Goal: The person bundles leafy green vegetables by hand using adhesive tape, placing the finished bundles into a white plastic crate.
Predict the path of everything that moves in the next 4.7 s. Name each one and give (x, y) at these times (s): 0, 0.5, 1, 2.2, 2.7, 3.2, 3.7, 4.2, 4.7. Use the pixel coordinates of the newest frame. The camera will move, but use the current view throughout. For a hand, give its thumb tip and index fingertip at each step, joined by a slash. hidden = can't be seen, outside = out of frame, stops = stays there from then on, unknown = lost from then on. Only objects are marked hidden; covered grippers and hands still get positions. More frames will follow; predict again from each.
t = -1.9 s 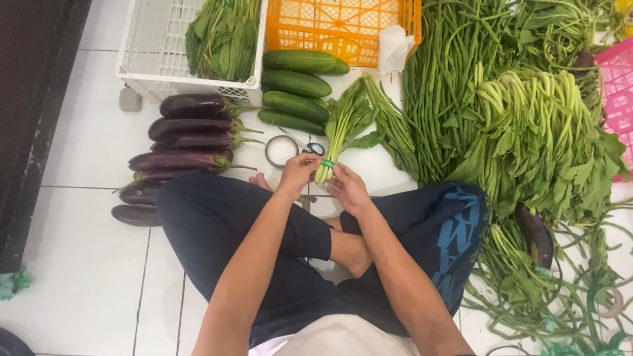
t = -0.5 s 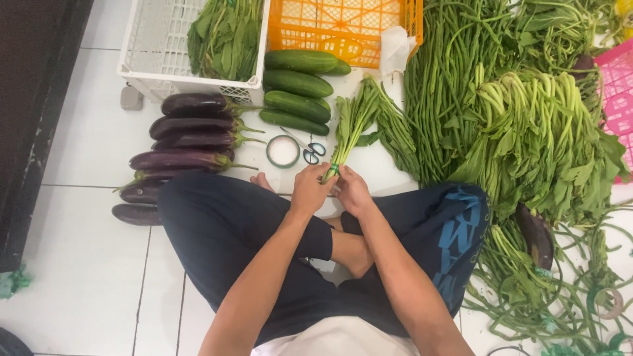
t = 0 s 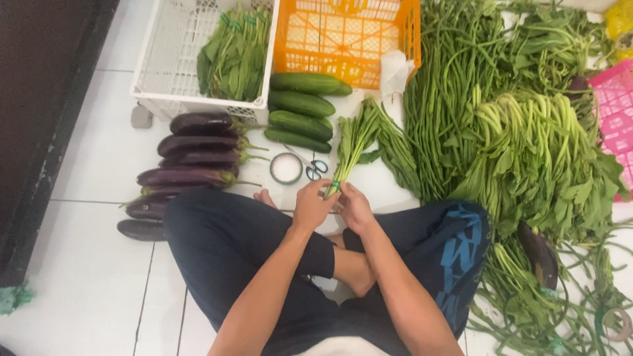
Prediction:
taped bundle of leafy greens: (353, 143) (351, 139) (349, 141) (345, 149) (345, 139) (348, 125) (350, 122) (352, 119) (347, 129)
left hand: (338, 193)/(331, 183) (337, 183)/(327, 180) (336, 186)/(330, 183) (323, 184)/(324, 183) (319, 155)/(310, 147) (343, 154)/(335, 138) (320, 139)/(327, 133) (315, 135)/(321, 131) (343, 165)/(342, 144)
right hand: (341, 181)/(333, 179) (343, 182)/(337, 176) (336, 191)/(329, 187) (353, 235)/(367, 230) (356, 196)/(359, 190) (343, 162)/(342, 129) (338, 155)/(338, 139) (335, 157)/(330, 141) (344, 157)/(336, 136)

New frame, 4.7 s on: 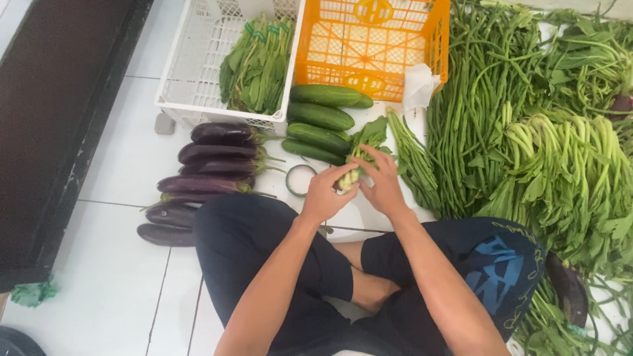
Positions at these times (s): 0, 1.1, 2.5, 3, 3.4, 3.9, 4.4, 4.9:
taped bundle of leafy greens: (363, 150) (276, 163) (212, 68) (222, 73) (233, 75) (235, 76) (219, 65) (221, 60)
left hand: (357, 187)/(357, 166) (289, 144)/(263, 119) (230, 54)/(214, 34) (235, 59)/(232, 38) (238, 53)/(232, 45) (239, 50)/(233, 44) (225, 42)/(227, 39) (229, 48)/(221, 23)
right hand: (358, 177)/(352, 157) (357, 154)/(359, 150) (367, 167)/(366, 163) stops

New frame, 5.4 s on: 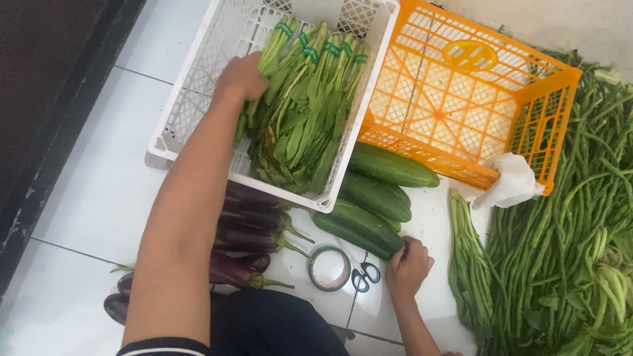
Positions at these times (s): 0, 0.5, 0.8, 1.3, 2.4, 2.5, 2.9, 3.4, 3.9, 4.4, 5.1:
taped bundle of leafy greens: (262, 79) (263, 90) (269, 81) (266, 83) (274, 83) (273, 83) (248, 100) stops
left hand: (259, 83)/(268, 64) (271, 78)/(266, 60) (275, 58)/(267, 57) (275, 69)/(270, 50) (287, 70)/(271, 53) (285, 70)/(267, 52) (288, 118)/(273, 92) outside/(320, 337) outside/(310, 343) outside/(331, 355) outside
right hand: (404, 253)/(402, 242) (404, 253)/(401, 242) (403, 251)/(400, 242) (404, 250)/(401, 242) (404, 247)/(398, 243) (404, 246)/(398, 243) (401, 239)/(400, 237) (380, 252)/(382, 239) (358, 296)/(359, 287) (355, 333)/(351, 324) (338, 337)/(332, 324)

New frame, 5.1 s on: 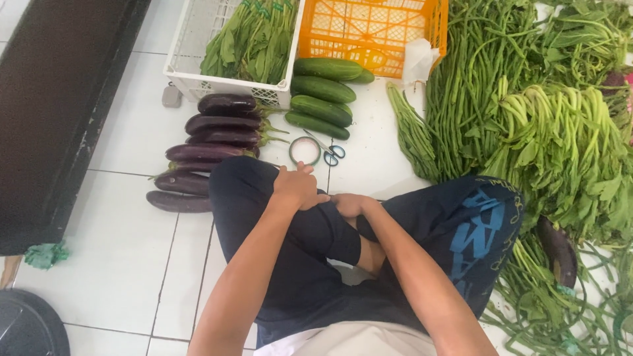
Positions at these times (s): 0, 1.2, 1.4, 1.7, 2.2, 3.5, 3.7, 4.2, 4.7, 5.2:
loose bunch of leafy greens: (412, 133) (406, 130) (404, 131) (399, 115) (420, 95) (372, 144) (378, 143) (383, 146) stops
left hand: (332, 198)/(311, 188) (323, 175)/(322, 166) (322, 172)/(322, 165) (322, 169)/(322, 163) (323, 172)/(326, 162) (345, 153)/(340, 139) stops
right hand: (325, 212)/(322, 211) (391, 115)/(405, 105) (386, 124)/(390, 111) (389, 111)/(394, 95) (417, 97)/(416, 82) (385, 168)/(397, 128) (362, 152)/(365, 123) (358, 154)/(357, 135) (358, 153)/(357, 140) (360, 153)/(357, 141)

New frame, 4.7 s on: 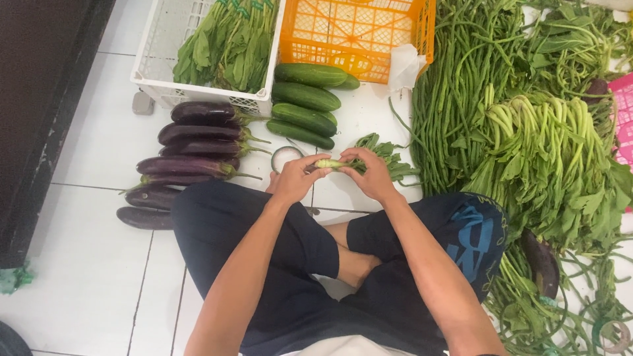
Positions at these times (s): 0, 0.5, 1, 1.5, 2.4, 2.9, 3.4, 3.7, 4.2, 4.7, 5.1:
loose bunch of leafy greens: (368, 162) (368, 161) (368, 162) (351, 160) (349, 149) (377, 142) (367, 152) (359, 158) stops
left hand: (328, 171)/(328, 156) (327, 167)/(327, 153) (327, 166)/(326, 154) (317, 162)/(313, 155) (309, 154)/(306, 141) (324, 174)/(321, 162) (323, 182)/(323, 170) (328, 189)/(332, 183) outside (321, 334)/(318, 334) (313, 158)/(314, 151)
right hand: (341, 168)/(340, 155) (343, 168)/(340, 155) (341, 173)/(339, 154) (370, 158)/(370, 156) (347, 180)/(351, 171) (402, 155)/(401, 160) (430, 127)/(433, 115) (375, 158)/(382, 132) (391, 158)/(387, 140) (379, 155)/(376, 141) (438, 114)/(450, 90)

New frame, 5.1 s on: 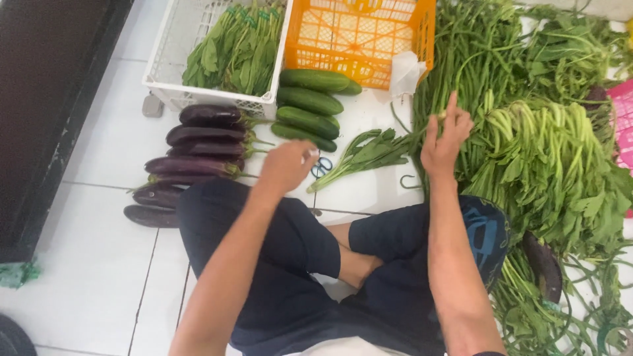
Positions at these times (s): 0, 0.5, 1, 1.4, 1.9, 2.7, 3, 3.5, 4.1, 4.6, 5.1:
left hand: (315, 159)/(316, 152) (309, 191)/(314, 178) (313, 187)/(316, 178) (316, 180)/(319, 171) (317, 182)/(322, 171) (324, 179)/(328, 167) (325, 179)/(333, 170) (328, 182)/(331, 167) (330, 179)/(334, 167) stops
right hand: (436, 117)/(448, 94) (354, 173)/(353, 165) (341, 181)/(340, 176) (348, 170)/(345, 162) (379, 143)/(376, 135) (346, 173)/(343, 166) (346, 174)/(343, 166) (344, 176)/(342, 169) (345, 175)/(343, 168) (341, 178)/(340, 170) (340, 180)/(339, 173)

